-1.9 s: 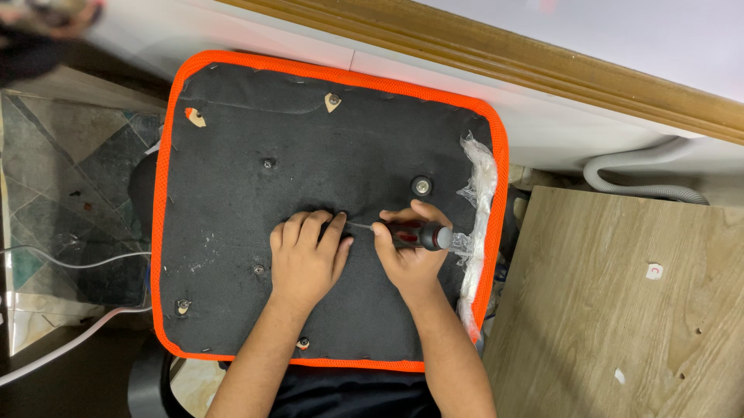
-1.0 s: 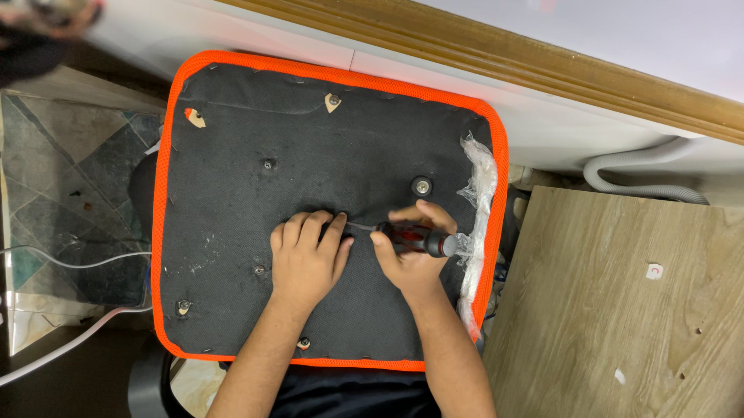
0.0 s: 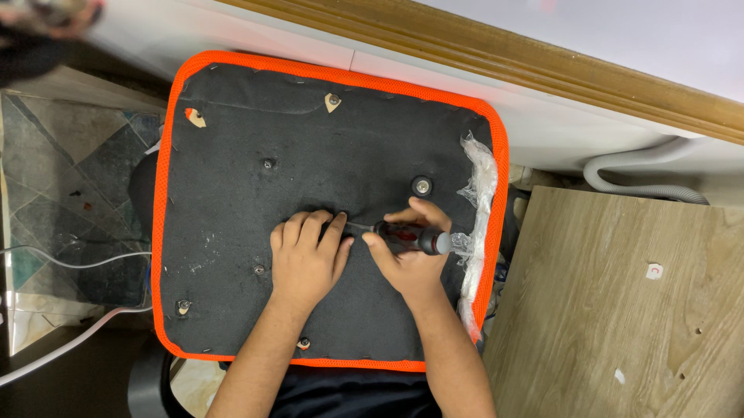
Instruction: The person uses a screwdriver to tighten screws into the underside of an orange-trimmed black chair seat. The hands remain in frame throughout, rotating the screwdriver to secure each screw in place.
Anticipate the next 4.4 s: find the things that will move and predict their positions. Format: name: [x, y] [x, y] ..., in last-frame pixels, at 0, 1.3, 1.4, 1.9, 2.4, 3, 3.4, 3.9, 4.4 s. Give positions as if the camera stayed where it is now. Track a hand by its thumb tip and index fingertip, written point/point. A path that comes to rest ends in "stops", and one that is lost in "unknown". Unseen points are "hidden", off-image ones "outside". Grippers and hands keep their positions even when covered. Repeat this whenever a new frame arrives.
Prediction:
right hand: [371, 233]/[412, 200] [380, 255]/[416, 211] [389, 250]/[418, 211] [383, 240]/[415, 211] [384, 232]/[422, 204] [394, 233]/[430, 196] [394, 235]/[426, 195] [373, 232]/[424, 198] [383, 241]/[430, 202]

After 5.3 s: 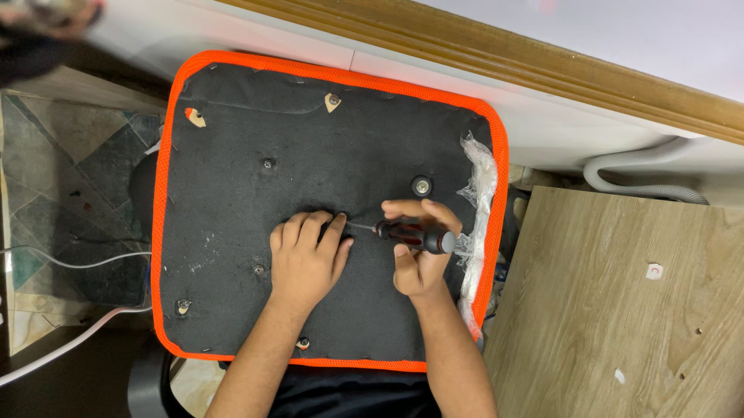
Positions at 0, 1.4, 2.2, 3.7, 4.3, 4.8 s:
right hand: [393, 242]/[424, 208] [388, 227]/[427, 202] [393, 238]/[424, 204] [399, 260]/[415, 215] [394, 228]/[422, 198] [366, 222]/[402, 191]

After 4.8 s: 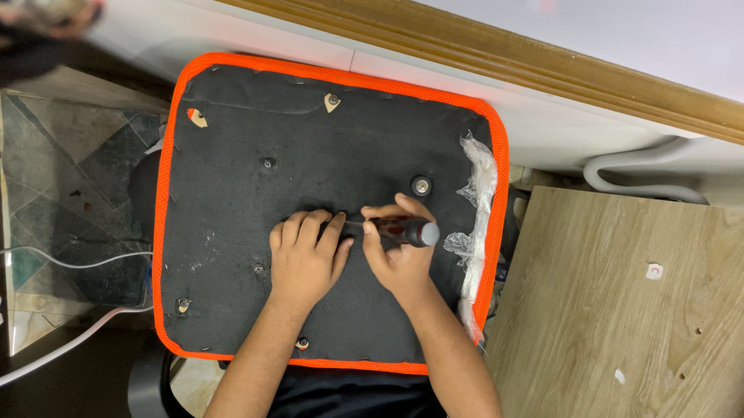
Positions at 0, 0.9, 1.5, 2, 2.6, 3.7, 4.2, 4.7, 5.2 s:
red and black screwdriver: [394, 228] [400, 235] [406, 219] [403, 238] [388, 236] [358, 162] [379, 181] [406, 196] [396, 237]
left hand: [351, 238]/[341, 213] [352, 237]/[342, 213] [352, 237]/[342, 213] [352, 237]/[342, 214] [360, 247]/[351, 239] [359, 243]/[352, 236] [355, 245]/[356, 236] [345, 235]/[348, 217] [339, 232]/[320, 211]
right hand: [366, 222]/[401, 191] [373, 235]/[406, 199] [374, 224]/[381, 208] [359, 226]/[394, 206] [378, 243]/[426, 214] [356, 210]/[376, 170] [356, 202]/[390, 166] [382, 215]/[437, 169] [371, 232]/[411, 206]

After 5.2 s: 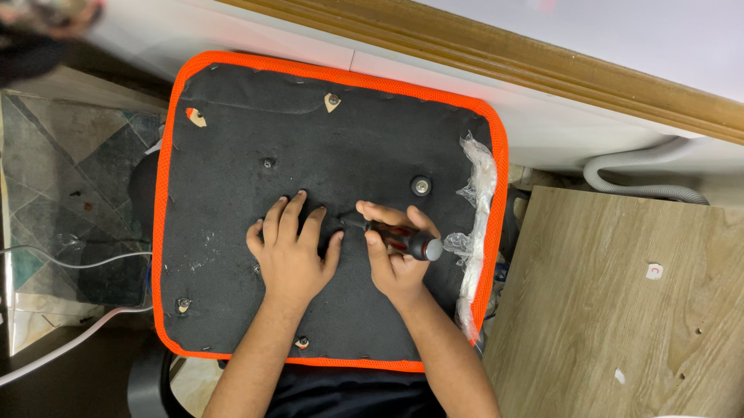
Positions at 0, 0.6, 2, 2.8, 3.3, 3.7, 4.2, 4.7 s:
red and black screwdriver: [395, 237] [385, 256] [395, 227] [406, 233] [402, 233] [399, 248] [402, 231] [399, 244]
left hand: [338, 232]/[319, 211] [336, 235]/[337, 223] [351, 247]/[348, 229] stops
right hand: [370, 232]/[411, 206] [361, 248]/[391, 230] [373, 229]/[404, 200] [383, 232]/[426, 198] [373, 231]/[425, 201] [366, 241]/[419, 205] [383, 238]/[421, 203] [361, 241]/[420, 203]

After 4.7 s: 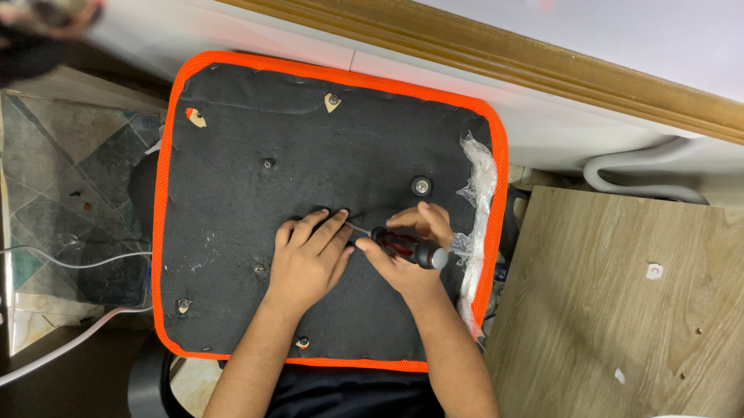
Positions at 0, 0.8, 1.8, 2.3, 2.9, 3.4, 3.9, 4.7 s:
right hand: [361, 241]/[420, 203] [381, 243]/[419, 210] [385, 237]/[427, 211] [379, 237]/[422, 209] [384, 247]/[423, 212] [389, 244]/[420, 207] [379, 230]/[429, 197] [373, 236]/[423, 200]

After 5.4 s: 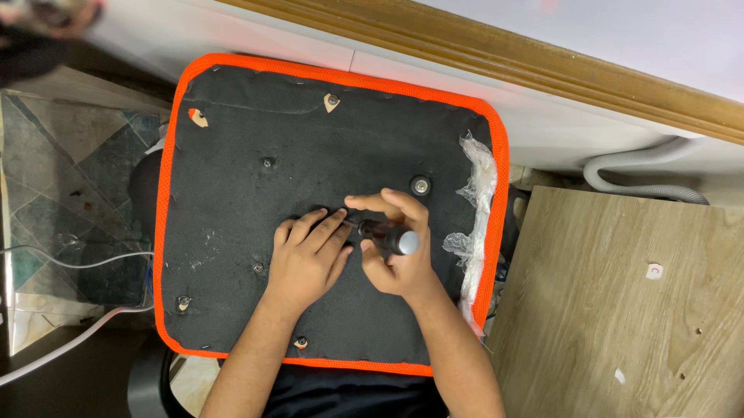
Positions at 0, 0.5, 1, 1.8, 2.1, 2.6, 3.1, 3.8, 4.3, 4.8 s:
red and black screwdriver: [380, 232] [402, 216] [402, 231] [402, 227] [404, 231] [405, 236] [404, 234] [409, 220] [405, 236] [406, 225]
right hand: [366, 237]/[387, 191] [388, 232]/[415, 192] [373, 233]/[412, 192] [386, 237]/[412, 206] [376, 245]/[417, 198] [383, 229]/[419, 196] [384, 238]/[414, 202] [391, 233]/[427, 196] [379, 232]/[419, 192] [385, 233]/[425, 196]

